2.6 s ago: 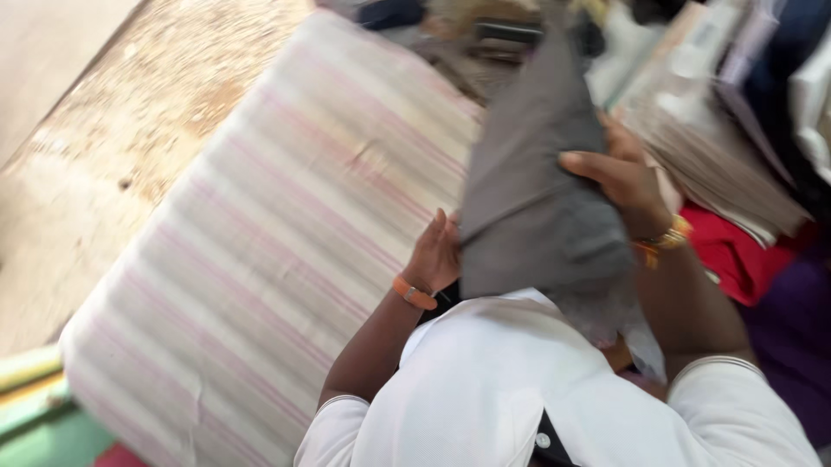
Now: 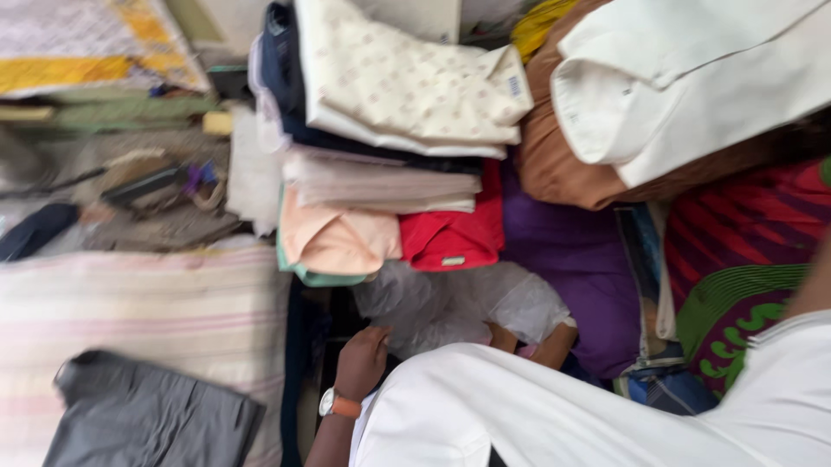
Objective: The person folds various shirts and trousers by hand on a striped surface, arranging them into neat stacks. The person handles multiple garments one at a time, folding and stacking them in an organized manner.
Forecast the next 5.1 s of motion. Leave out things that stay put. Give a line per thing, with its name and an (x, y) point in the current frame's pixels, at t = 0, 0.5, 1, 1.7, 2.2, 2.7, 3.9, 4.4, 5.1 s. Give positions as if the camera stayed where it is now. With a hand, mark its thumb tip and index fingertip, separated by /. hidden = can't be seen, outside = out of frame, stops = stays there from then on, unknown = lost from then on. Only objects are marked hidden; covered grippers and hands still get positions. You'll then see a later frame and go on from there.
dark grey folded trousers: (156, 418) (156, 418) (156, 418) outside outside (201, 413) (453, 420) outside outside
white folded collared shirt: hidden hidden (200, 341) (208, 383) (180, 406) (188, 403) (422, 392) outside outside
left hand: (385, 340)/(390, 328) outside/(323, 444) (184, 439)/(196, 402) outside outside outside (277, 462)/(286, 437) outside outside

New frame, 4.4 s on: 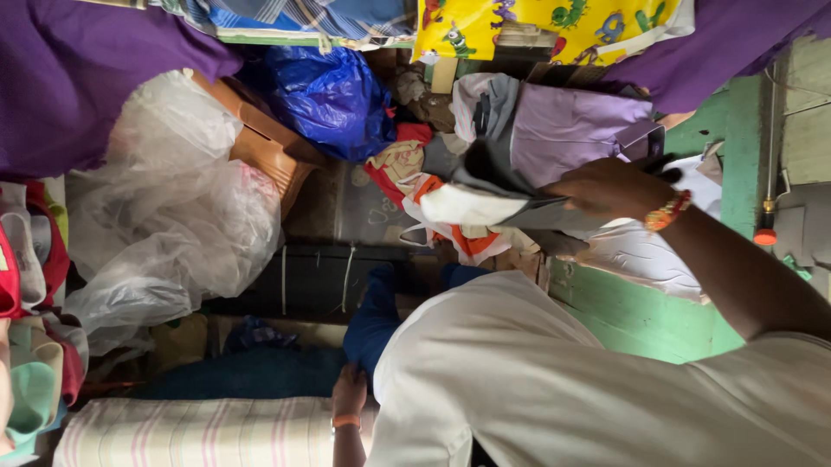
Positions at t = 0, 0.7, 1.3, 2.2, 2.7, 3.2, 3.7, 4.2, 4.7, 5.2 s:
dark grey folded trousers: (532, 201) (590, 150) (602, 125) stops
white folded collared shirt: (487, 208) (558, 125) (539, 115) stops
left hand: (362, 365)/(352, 356) (368, 333)/(356, 326) (370, 333)/(360, 331) (279, 324)/(276, 324) (268, 236)/(265, 235) (244, 121)/(242, 114) outside outside outside (221, 2)/outside
right hand: (570, 210)/(548, 191) (605, 91)/(602, 88) (489, 224)/(478, 216) (334, 211)/(330, 204) (338, 132)/(333, 127) (355, 75)/(350, 70) outside outside outside outside

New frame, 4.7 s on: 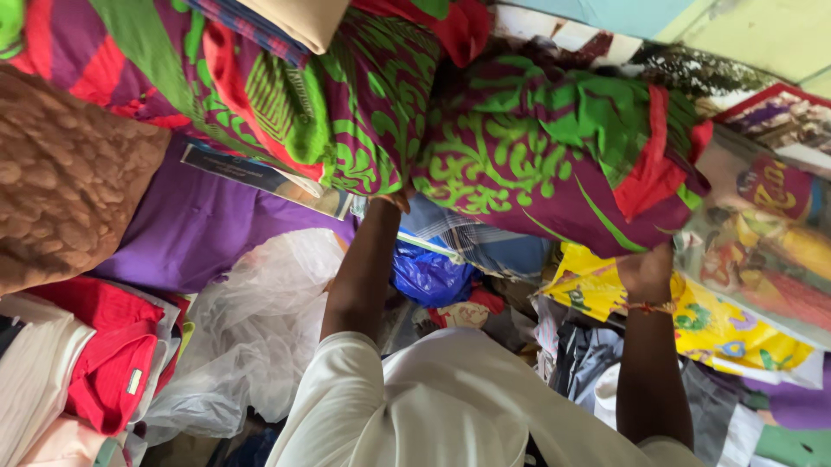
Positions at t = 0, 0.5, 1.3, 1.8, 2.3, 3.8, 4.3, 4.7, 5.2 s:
green and maroon patterned wrapping cloth: (558, 156) (534, 219) (497, 273) (357, 333) outside outside outside outside outside
left hand: (381, 137)/(402, 126) (392, 208)/(415, 198) (359, 292)/(380, 280) (257, 420)/(255, 396) outside outside outside outside outside
right hand: (665, 216)/(647, 194) (668, 229)/(644, 203) (640, 248)/(608, 223) (385, 319)/(359, 311) outside outside outside outside outside

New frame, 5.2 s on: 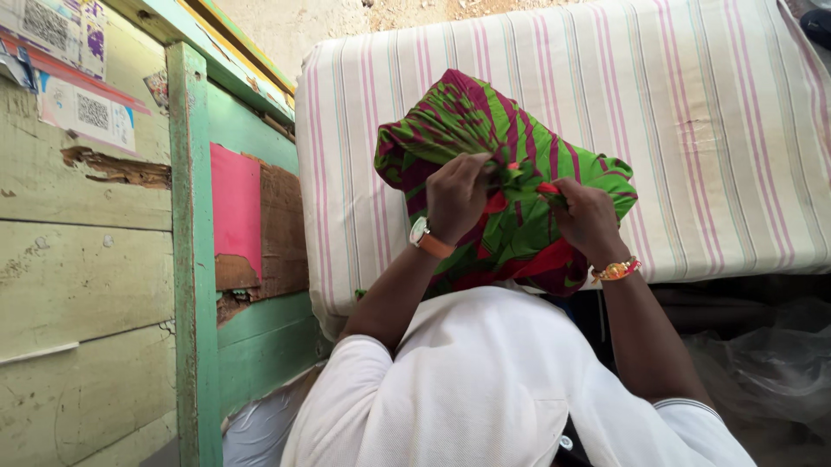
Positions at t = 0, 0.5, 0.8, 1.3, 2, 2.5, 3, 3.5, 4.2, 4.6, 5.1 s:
green and maroon patterned wrapping cloth: (506, 182) (500, 170) (504, 184) (506, 176) (470, 185) (479, 177) (471, 154) (493, 176) (496, 173) (519, 150) (463, 184)
left hand: (490, 164)/(491, 158) (532, 132)/(519, 157) (517, 107)/(513, 122) (552, 220)/(574, 165) (269, 144)/(302, 131) (404, 202)/(406, 198) (451, 28)/(447, 11) (495, 145)/(469, 109) (483, 80)/(480, 77) (394, 132)/(402, 136) (332, 278)/(332, 271)
right hand: (542, 199)/(553, 191) (521, 194)/(545, 183) (538, 205)/(559, 216) (564, 215)/(577, 178) (698, 348)/(710, 346) (482, 311)/(465, 299) (657, 68)/(675, 55) (625, 97)/(628, 97) (624, 179)/(622, 174) (645, 170)/(650, 163) (506, 222)/(500, 186)

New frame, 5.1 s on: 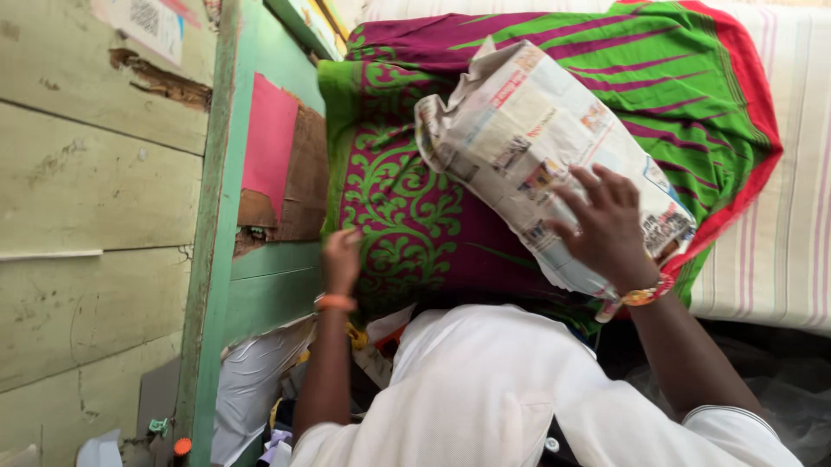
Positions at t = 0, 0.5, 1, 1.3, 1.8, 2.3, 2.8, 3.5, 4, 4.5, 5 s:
green and maroon patterned wrapping cloth: (506, 169) (513, 149) stops
newspaper sheet: (552, 162) (561, 158) (822, 247) (823, 237) (825, 219) stops
left hand: (356, 236)/(358, 229) (469, 76)/(473, 60) (596, 145)/(601, 134) (554, 162)/(550, 131) (542, 101)/(545, 79) (527, 76)/(535, 52) (528, 74)/(540, 50) (521, 72)/(534, 48) (521, 71)/(535, 47) (514, 72)/(526, 49) (472, 84)/(478, 84)
right hand: (556, 222)/(562, 185) (520, 255)/(560, 184) outside unknown

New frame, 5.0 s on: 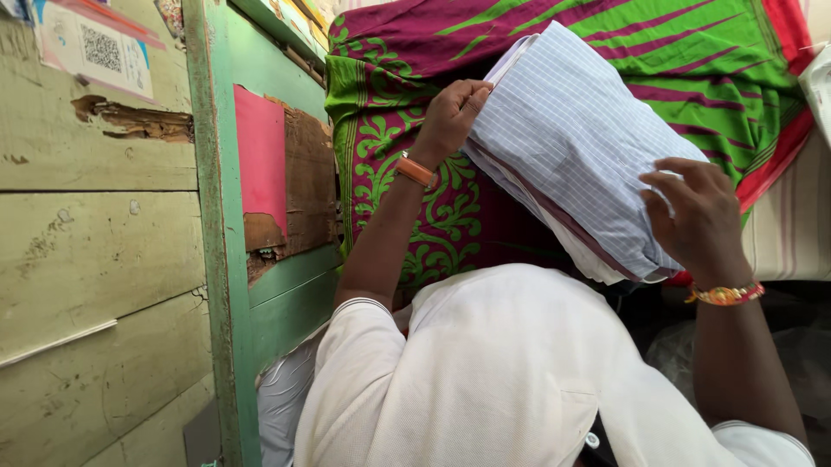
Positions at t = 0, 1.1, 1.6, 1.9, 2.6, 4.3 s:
stack of folded shirts with blue striped top shirt: (584, 153) (632, 177) (617, 162) (629, 171) (628, 181) outside
left hand: (481, 90)/(486, 87) (493, 97)/(484, 94) (513, 98)/(516, 97) (496, 98)/(486, 96) (502, 108)/(493, 106) (742, 192)/(809, 235)
right hand: (648, 193)/(646, 184) (613, 61)/(589, 55) (571, 70)/(542, 72) (626, 71)/(590, 63) (641, 95)/(592, 83) outside

